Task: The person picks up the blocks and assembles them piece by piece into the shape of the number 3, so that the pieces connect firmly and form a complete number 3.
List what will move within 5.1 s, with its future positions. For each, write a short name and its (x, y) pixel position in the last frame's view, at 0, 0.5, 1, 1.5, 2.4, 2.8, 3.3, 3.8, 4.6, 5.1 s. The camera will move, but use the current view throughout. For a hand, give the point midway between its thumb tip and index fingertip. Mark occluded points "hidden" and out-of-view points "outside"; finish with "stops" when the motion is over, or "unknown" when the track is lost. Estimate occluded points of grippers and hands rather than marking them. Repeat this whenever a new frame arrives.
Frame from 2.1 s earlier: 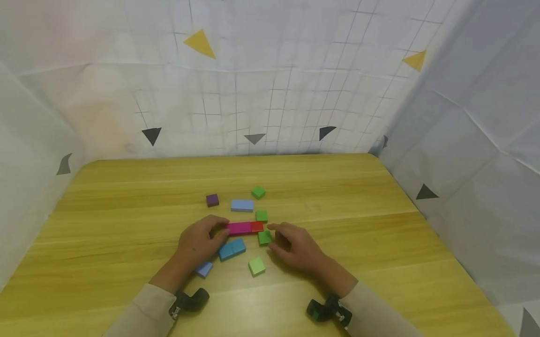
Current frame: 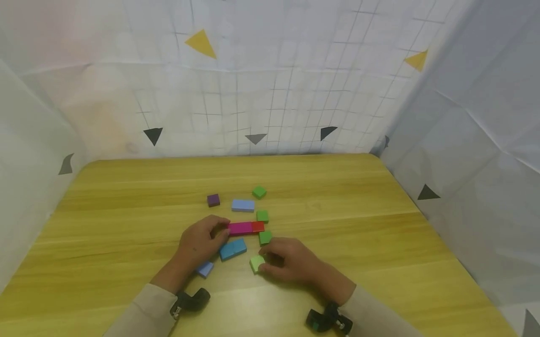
light green square block: (257, 264) (258, 263) (258, 260) (260, 257) (261, 255) stops

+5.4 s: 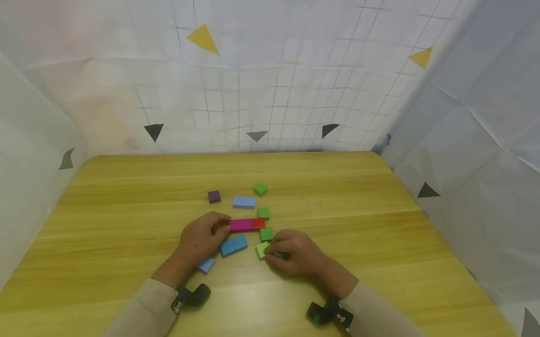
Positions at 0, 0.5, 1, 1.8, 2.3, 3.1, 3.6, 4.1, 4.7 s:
left hand: (236, 224) (236, 224) (236, 225) (236, 225) (236, 224) (241, 228) (249, 244) (247, 246) (248, 252)

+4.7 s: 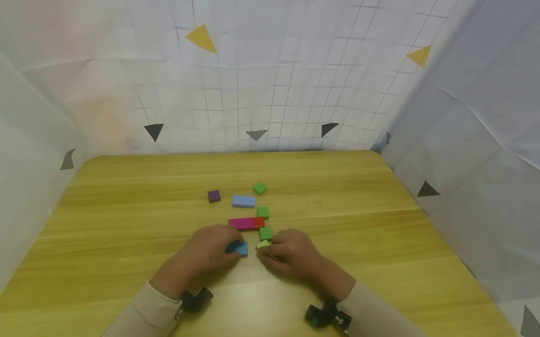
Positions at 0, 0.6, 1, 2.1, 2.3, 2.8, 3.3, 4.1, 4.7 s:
cyan-blue rectangular block: (237, 248) (237, 249) (239, 250) (241, 251) (242, 252) (244, 255) stops
left hand: (247, 250) (247, 250) (249, 252) (252, 254) (253, 255) (255, 255) (257, 257) stops

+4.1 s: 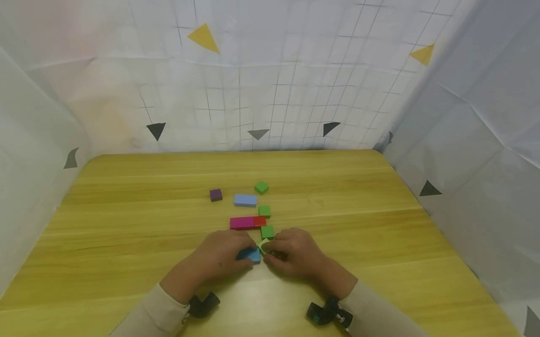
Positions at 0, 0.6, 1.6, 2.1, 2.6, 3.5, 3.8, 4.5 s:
left hand: (260, 257) (261, 257) (261, 257) (261, 256) (249, 240) (216, 256) stops

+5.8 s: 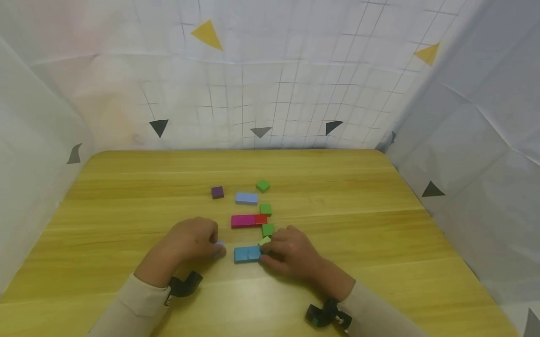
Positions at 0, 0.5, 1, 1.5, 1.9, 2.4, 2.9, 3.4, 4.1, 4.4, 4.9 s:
left hand: (223, 251) (223, 250) (225, 250) (226, 252) (227, 252) (228, 252) (229, 251) (229, 250) (233, 234) (231, 229) (232, 224)
right hand: (266, 256) (266, 257) (265, 259) (265, 259) (265, 259) (265, 259) (265, 258) (265, 258) (268, 249) (271, 245) (276, 236)

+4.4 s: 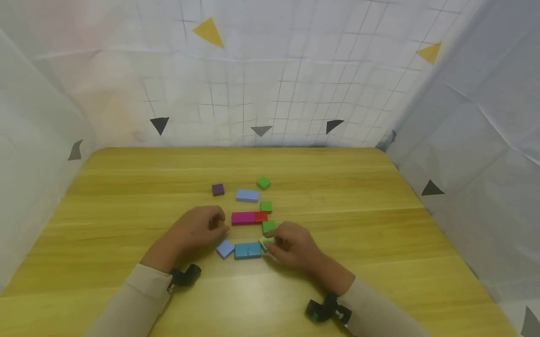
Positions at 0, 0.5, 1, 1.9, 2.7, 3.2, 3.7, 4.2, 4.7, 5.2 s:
left hand: (232, 227) (232, 222) (235, 219) (239, 216) stops
right hand: (271, 243) (277, 235) (285, 214) (286, 184) (276, 181) (270, 180) (269, 184) (271, 186) stops

